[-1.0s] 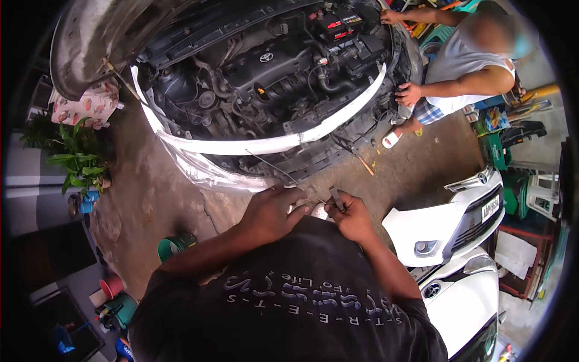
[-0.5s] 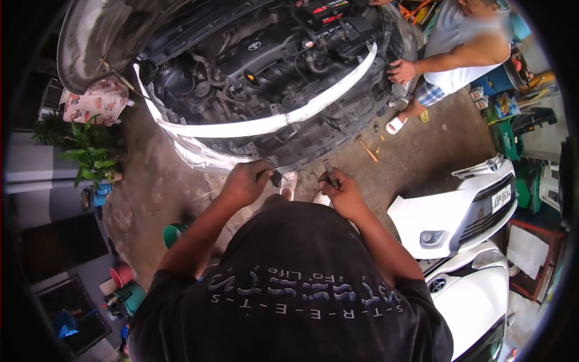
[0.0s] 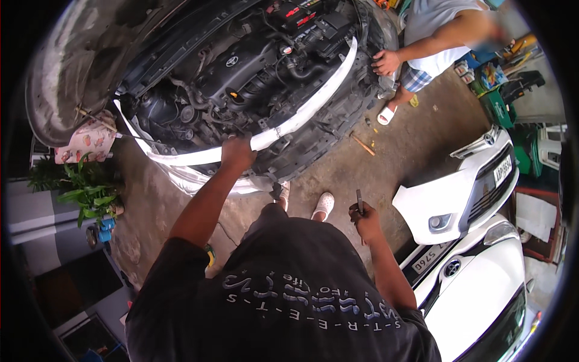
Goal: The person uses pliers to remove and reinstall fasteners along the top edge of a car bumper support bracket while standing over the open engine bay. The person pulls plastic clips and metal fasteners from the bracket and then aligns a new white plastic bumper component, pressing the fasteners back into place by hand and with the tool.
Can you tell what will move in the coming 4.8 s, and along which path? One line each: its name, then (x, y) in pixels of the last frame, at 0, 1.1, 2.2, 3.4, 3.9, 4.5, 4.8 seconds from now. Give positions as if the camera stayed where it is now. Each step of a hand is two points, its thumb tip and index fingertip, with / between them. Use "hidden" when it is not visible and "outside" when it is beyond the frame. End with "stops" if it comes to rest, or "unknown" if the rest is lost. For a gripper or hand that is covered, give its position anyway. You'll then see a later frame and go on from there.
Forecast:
red-handled pliers: (360, 205) (310, 179) (292, 148) (287, 151) (296, 173) (263, 173) (261, 178)
thin metal wire: hidden (237, 127) (230, 127) hidden hidden (281, 142) (272, 149)
left hand: (255, 153)/(250, 136) (279, 141)/(278, 123) (282, 143)/(278, 123) (273, 129)/(273, 121) (246, 154)/(255, 149) (271, 148)/(278, 145) (269, 154)/(269, 153)
right hand: (351, 211)/(352, 210) (303, 179)/(304, 181) (298, 131)/(297, 133) (295, 135)/(294, 136) (293, 163)/(293, 163) (259, 163)/(260, 162) (260, 165)/(261, 164)

